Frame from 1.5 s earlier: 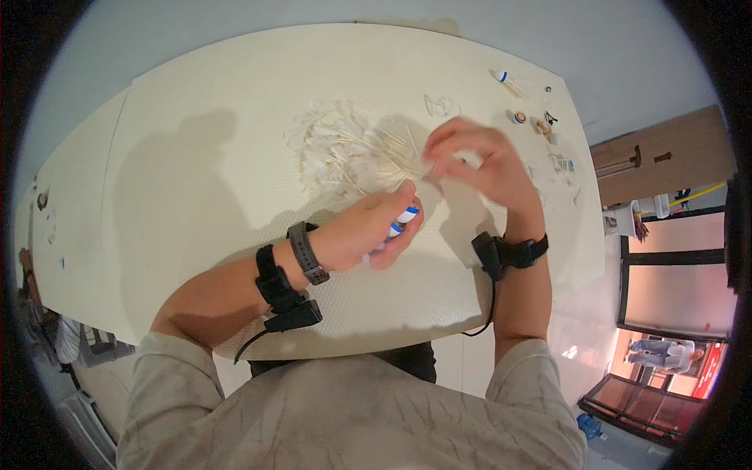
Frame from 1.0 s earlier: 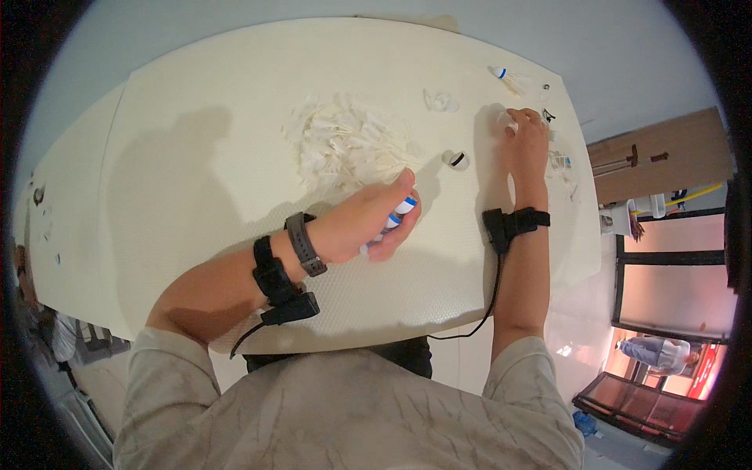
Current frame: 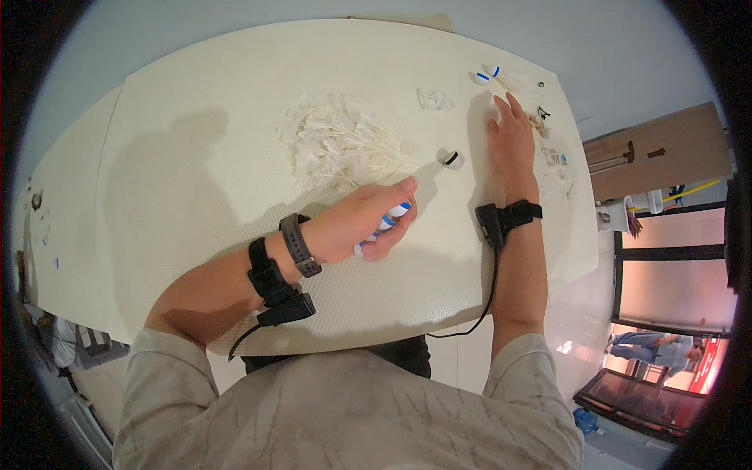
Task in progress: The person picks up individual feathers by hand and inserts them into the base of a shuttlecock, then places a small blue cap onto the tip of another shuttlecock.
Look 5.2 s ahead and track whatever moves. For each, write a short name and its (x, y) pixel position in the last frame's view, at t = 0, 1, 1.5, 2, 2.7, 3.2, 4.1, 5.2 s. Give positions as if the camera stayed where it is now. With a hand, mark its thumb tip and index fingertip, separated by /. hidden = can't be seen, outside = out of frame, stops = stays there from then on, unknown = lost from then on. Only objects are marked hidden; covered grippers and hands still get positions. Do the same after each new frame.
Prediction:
single blue-banded white shuttlecock head: (479, 78) (487, 106) (411, 187) (404, 179) (410, 186) stops
white plastic shuttlecock ring frames: hidden hidden (527, 165) (527, 165) (527, 165) (526, 158) (493, 138) (484, 144)
left hand: (408, 176)/(399, 227) (408, 178)/(398, 227) (397, 167)/(408, 217) (392, 160)/(402, 203) (403, 175)/(423, 198) (400, 165)/(420, 196) stops
right hand: (494, 122)/(497, 98) (482, 113)/(477, 93) (408, 198)/(403, 173) (402, 193)/(404, 166) (532, 182)/(552, 165) (514, 178)/(519, 152) (479, 153)/(481, 136) (480, 164)/(482, 141)

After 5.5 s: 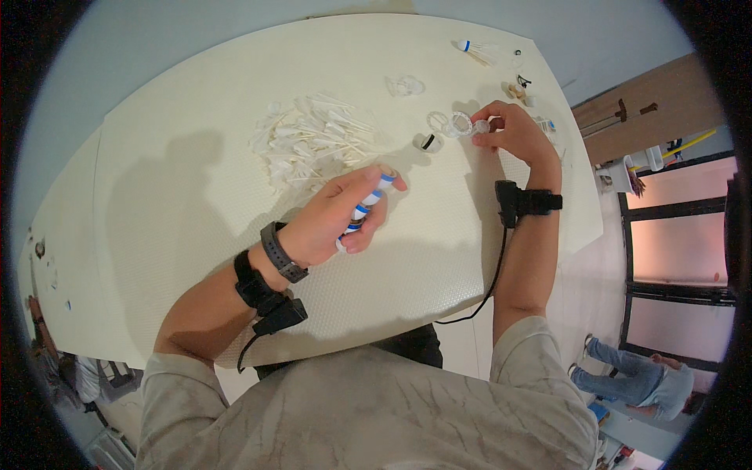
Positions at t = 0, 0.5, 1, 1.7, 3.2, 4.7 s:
white plastic shuttlecock ring frames: (462, 123) (459, 123) (459, 123) (471, 122) (476, 99) (476, 99)
right hand: (474, 144)/(475, 127) (483, 98)/(484, 79) (476, 113)/(475, 102) (468, 129)/(467, 118) (543, 111)/(557, 105) (534, 116)/(545, 108)

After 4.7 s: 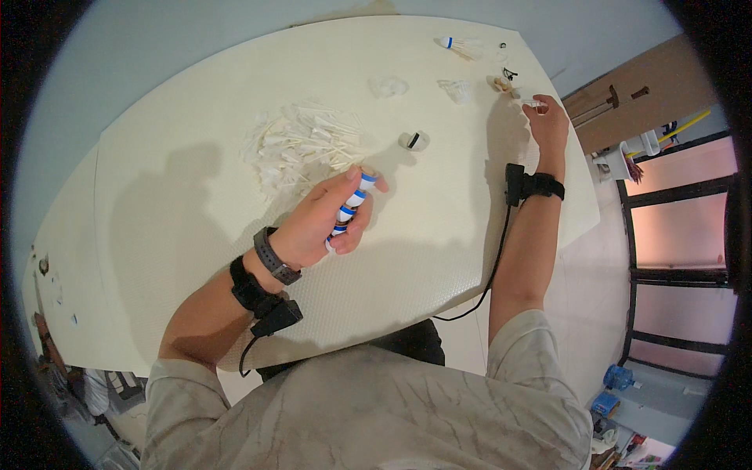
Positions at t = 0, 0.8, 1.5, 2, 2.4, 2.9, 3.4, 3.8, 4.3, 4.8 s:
stack of blue-banded white shuttlecock heads: (345, 214) (347, 214) (345, 213) (346, 214) (347, 212) (350, 212) (356, 211) (360, 217) stops
single blue-banded white shuttlecock head: (367, 182) (369, 182) (367, 181) (367, 183) (370, 179) (374, 180) (380, 180) (387, 187) stops
left hand: (351, 162)/(381, 192) (353, 161)/(384, 192) (351, 161)/(383, 195) (352, 161)/(382, 193) (356, 160)/(386, 190) (360, 163)/(390, 192) (367, 164)/(396, 193) (378, 170)/(401, 199) stops
right hand: (523, 108)/(534, 98) (532, 131)/(543, 125) (476, 107)/(487, 98) (524, 146)/(535, 141) (521, 107)/(531, 105) (530, 212)/(536, 206) (439, 102)/(435, 87) (433, 95)/(434, 81) (389, 135)/(379, 107) (420, 103)/(426, 83)

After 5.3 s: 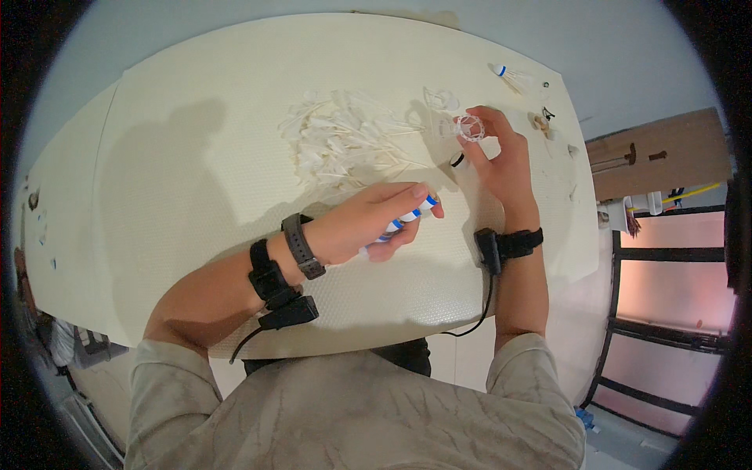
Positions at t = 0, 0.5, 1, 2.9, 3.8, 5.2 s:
white plastic shuttlecock ring frames: (500, 116) (500, 116) (500, 116) (500, 116) (490, 106) (489, 118)
right hand: (463, 137)/(469, 113) (491, 120)/(501, 98) (470, 130)/(473, 123) (526, 112)/(522, 112) (490, 115)/(496, 109) (475, 129)/(484, 92)

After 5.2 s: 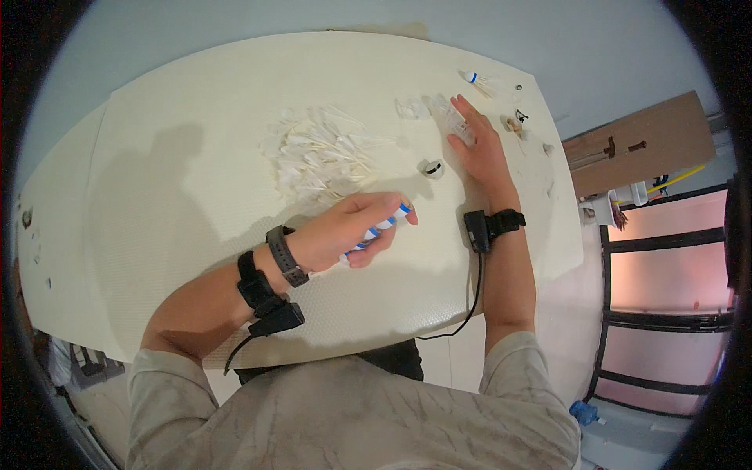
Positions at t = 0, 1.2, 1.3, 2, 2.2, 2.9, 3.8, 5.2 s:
white plastic shuttlecock ring frames: (458, 123) (456, 123) (456, 123) (462, 118) (463, 116) (478, 149) (468, 137) (459, 128)
right hand: (447, 136)/(454, 99) (446, 131)/(448, 111) (445, 131)/(448, 113) (454, 119)/(459, 112) (463, 113)/(462, 112) (465, 131)/(473, 140) (451, 139)/(451, 112) (443, 133)/(455, 113)

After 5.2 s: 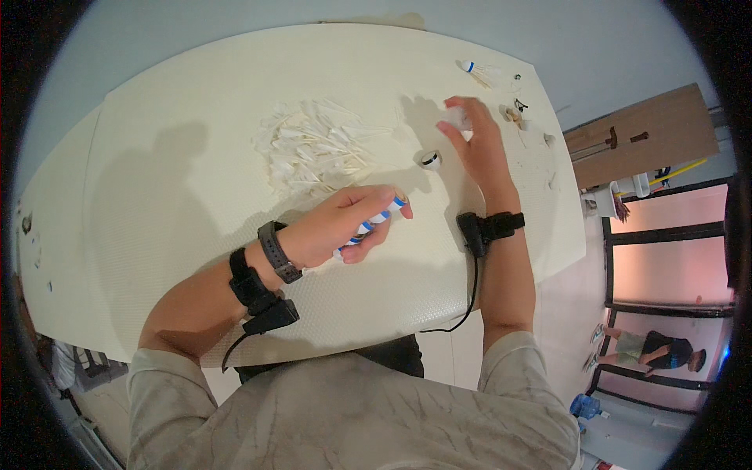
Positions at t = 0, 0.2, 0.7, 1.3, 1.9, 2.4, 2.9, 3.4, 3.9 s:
single blue-banded white shuttlecock head: (396, 204) (397, 204) (395, 201) (397, 197) (399, 202) (397, 201) (396, 198) (393, 201) (430, 135)
white plastic shuttlecock ring frames: (457, 119) (453, 127) (419, 155) (425, 157) (426, 160) (422, 159) (426, 159) (419, 167) (464, 125)
right hand: (441, 124)/(452, 104) (436, 131)/(445, 107) (410, 159)/(405, 137) (412, 166)/(406, 142) (413, 167)/(406, 144) (414, 164)/(405, 143) (416, 166)/(409, 146) (409, 173)/(403, 159) (452, 118)/(452, 117)

